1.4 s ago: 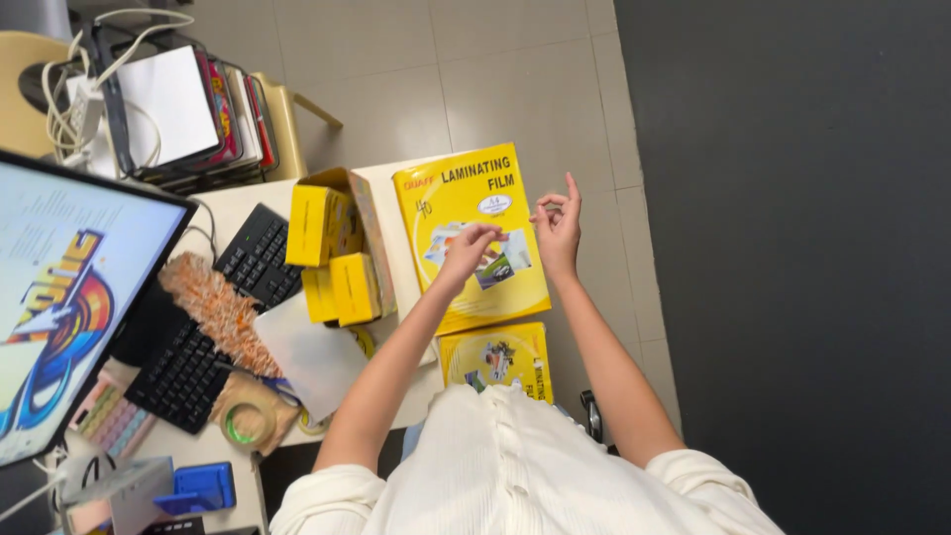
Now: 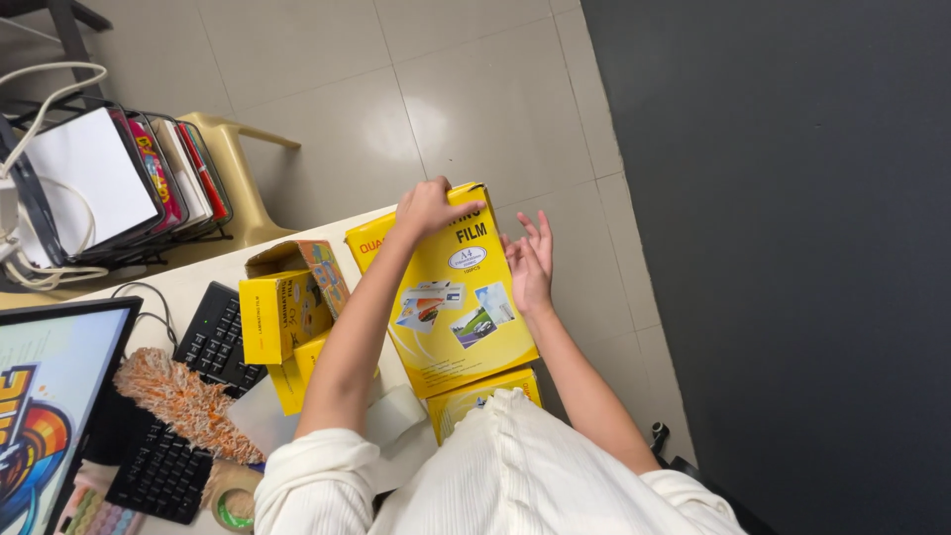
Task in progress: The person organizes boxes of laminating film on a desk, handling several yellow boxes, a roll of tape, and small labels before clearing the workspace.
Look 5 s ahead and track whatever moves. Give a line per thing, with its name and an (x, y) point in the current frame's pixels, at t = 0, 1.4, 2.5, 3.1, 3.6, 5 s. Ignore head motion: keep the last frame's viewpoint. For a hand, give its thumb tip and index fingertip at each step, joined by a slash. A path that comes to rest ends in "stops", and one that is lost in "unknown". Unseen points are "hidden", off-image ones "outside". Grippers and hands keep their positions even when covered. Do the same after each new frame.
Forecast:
large yellow A4 laminating film box: (443, 291) (430, 453) (447, 467) (439, 468) (442, 475) (441, 461)
left hand: (484, 207)/(447, 196) (523, 408)/(516, 372) (520, 419)/(512, 406) (532, 440)/(522, 430) (533, 451)/(530, 440) (520, 413)/(512, 414)
right hand: (522, 238)/(538, 208) (542, 447)/(592, 393) (553, 448)/(574, 406) (536, 430)/(551, 379) (549, 441)/(540, 405) (546, 453)/(553, 466)

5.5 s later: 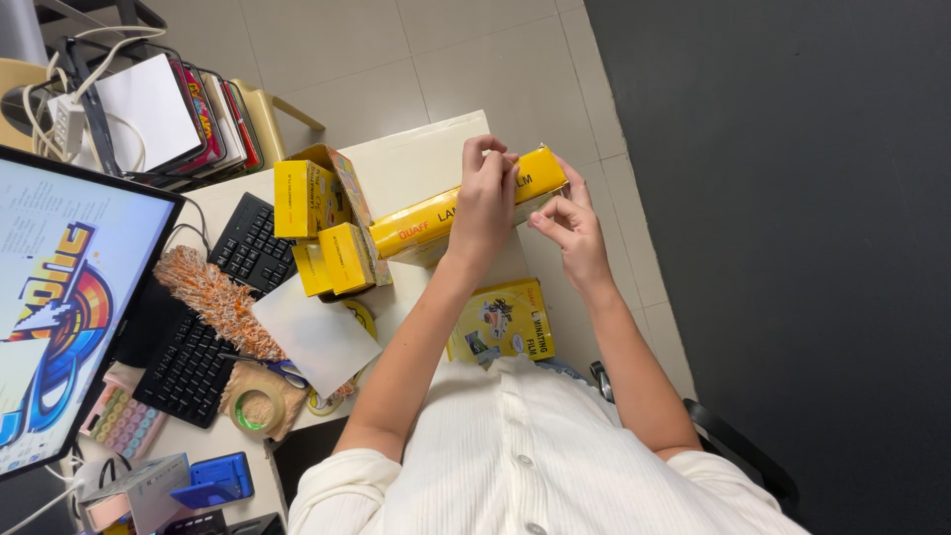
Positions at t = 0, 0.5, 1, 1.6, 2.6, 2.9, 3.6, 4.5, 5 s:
large yellow A4 laminating film box: (449, 220) (449, 220) (453, 217) (457, 208) (462, 204) (460, 202) (456, 202) (482, 196) (486, 196)
left hand: (512, 166)/(507, 169) (514, 167)/(507, 143) (513, 170)/(513, 158) (521, 213)/(522, 158) (518, 207)/(524, 153) (534, 187)/(524, 151) (530, 190)/(523, 154) (479, 201)/(462, 157) (426, 237)/(403, 186)
right hand: (535, 215)/(542, 228) (538, 216)/(542, 229) (540, 212)/(544, 225) (541, 211)/(547, 227) (528, 199)/(532, 209) (531, 194)/(534, 202) (538, 193)/(562, 169) (517, 190)/(517, 144) (465, 247)/(455, 229)

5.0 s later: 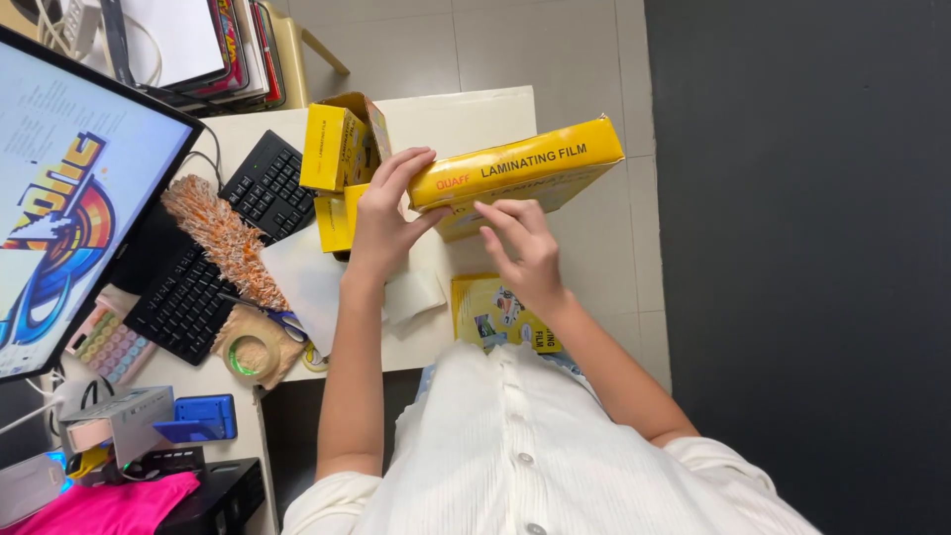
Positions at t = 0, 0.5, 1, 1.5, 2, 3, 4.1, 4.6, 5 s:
left hand: (448, 211)/(432, 154) (450, 211)/(437, 153) (449, 205)/(441, 146) (443, 198)/(438, 143) (440, 199)/(438, 142) (443, 203)/(442, 147) (445, 200)/(447, 150) (448, 196)/(448, 160) (452, 203)/(454, 171)
right hand: (486, 228)/(480, 207) (465, 203)/(471, 195) (470, 196)/(476, 189) (458, 214)/(463, 193) (461, 214)/(463, 196) (467, 212)/(471, 195) (480, 204)/(472, 208) (466, 202)/(491, 209) (471, 206)/(507, 211)

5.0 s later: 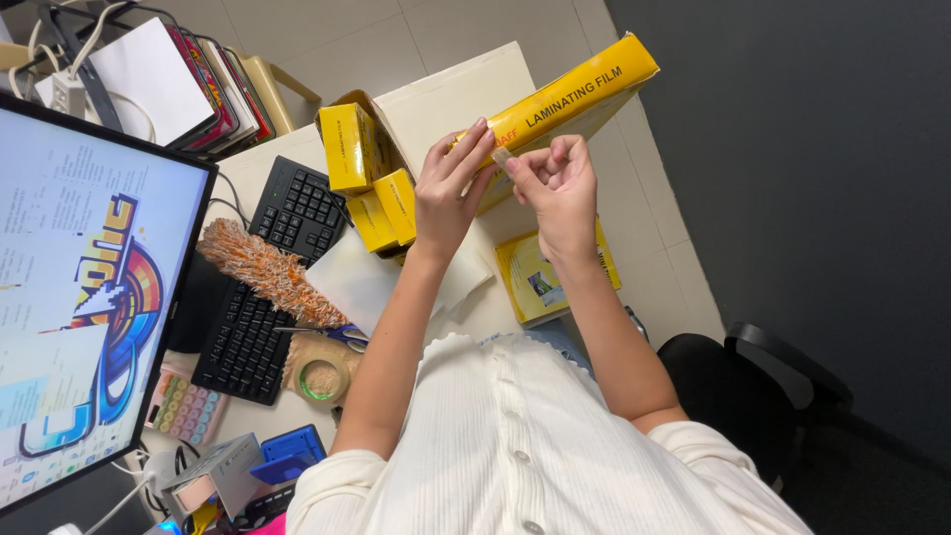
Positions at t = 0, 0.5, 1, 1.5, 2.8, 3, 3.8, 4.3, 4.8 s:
large yellow A4 laminating film box: (559, 113) (547, 115) (543, 112) (543, 113) (558, 120) (557, 119) (553, 126) (562, 102) (528, 101)
left hand: (493, 167)/(490, 131) (488, 163)/(487, 131) (484, 159)/(487, 127) (481, 167)/(490, 127) (494, 162)/(492, 140) (495, 159)/(493, 136) (493, 159)/(446, 95) (495, 148)/(426, 99) (494, 172)/(463, 151)
right hand: (515, 162)/(551, 156) (510, 182)/(536, 175) (506, 175)/(505, 175) (501, 164)/(498, 169) (494, 163)/(493, 171) (491, 198)/(489, 205) (484, 164)/(462, 114) (490, 156)/(468, 98) (574, 119)/(575, 73)

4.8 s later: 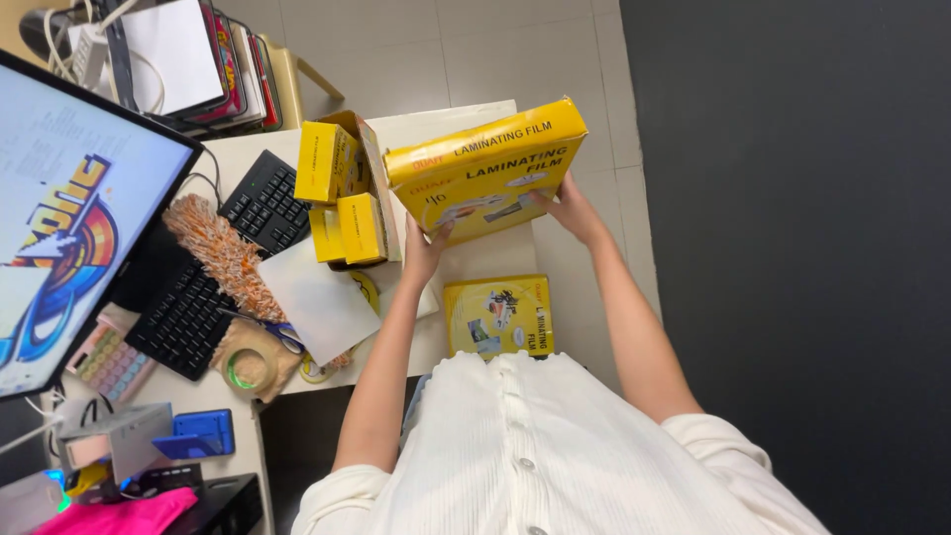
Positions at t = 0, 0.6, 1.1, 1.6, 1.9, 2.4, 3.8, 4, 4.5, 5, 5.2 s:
large yellow A4 laminating film box: (484, 175) (473, 188) (480, 211) (473, 193) (484, 212) stops
medium yellow laminating film box: (499, 320) (499, 320) (499, 320) (499, 320) (499, 320) (494, 323) (488, 277) (482, 258) (460, 219) (458, 193) (452, 168)
left hand: (451, 223)/(427, 197) (442, 206)/(426, 208) (438, 212)/(426, 227) (423, 235)/(412, 223) (345, 283)/(344, 272) (428, 323)/(424, 315) (440, 305)/(450, 305) (443, 297)/(454, 294) (439, 271)/(453, 268) (438, 256)/(423, 250) (429, 230)/(415, 216)
right hand: (532, 196)/(542, 157) (515, 182)/(525, 170) (518, 197)/(525, 195) (468, 217)/(472, 179) (392, 265)/(378, 233) (430, 276)/(420, 260) (541, 221)/(518, 231) (519, 186)/(501, 201) (471, 165)/(478, 138) (465, 175)/(494, 133) (456, 148)/(483, 106)

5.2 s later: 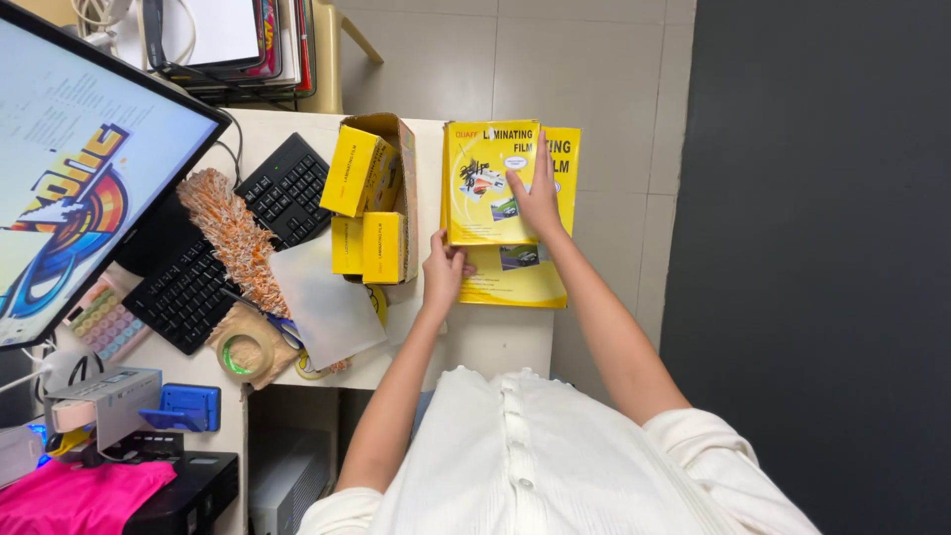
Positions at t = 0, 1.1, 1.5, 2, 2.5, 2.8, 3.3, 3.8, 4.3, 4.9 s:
small yellow laminating film box marked 30: (358, 171) (358, 171) (358, 171) (358, 171) (358, 171) (358, 171) (358, 171) (358, 171) (352, 170) (383, 166)
small stack of translucent laminating pouches: (407, 320) (407, 320) (407, 320) (384, 336) (387, 337) (385, 348) (391, 346) (407, 347) stops
left hand: (461, 249)/(448, 230) (463, 284)/(447, 260) (398, 325)/(399, 315) (391, 360)/(400, 357) (381, 347)/(404, 348) (382, 354)/(408, 358) (354, 335)/(356, 324) (345, 290)/(323, 235) (350, 218)/(314, 197) (341, 174)/(284, 119)
right hand: (506, 171)/(544, 131) (522, 230)/(538, 202) (445, 306)/(430, 287) (392, 348)/(371, 323) (399, 334)/(384, 317) (395, 340)/(381, 321) (387, 321)/(390, 285) (374, 291)/(341, 232) (382, 302)/(360, 258) (439, 227)/(475, 166)

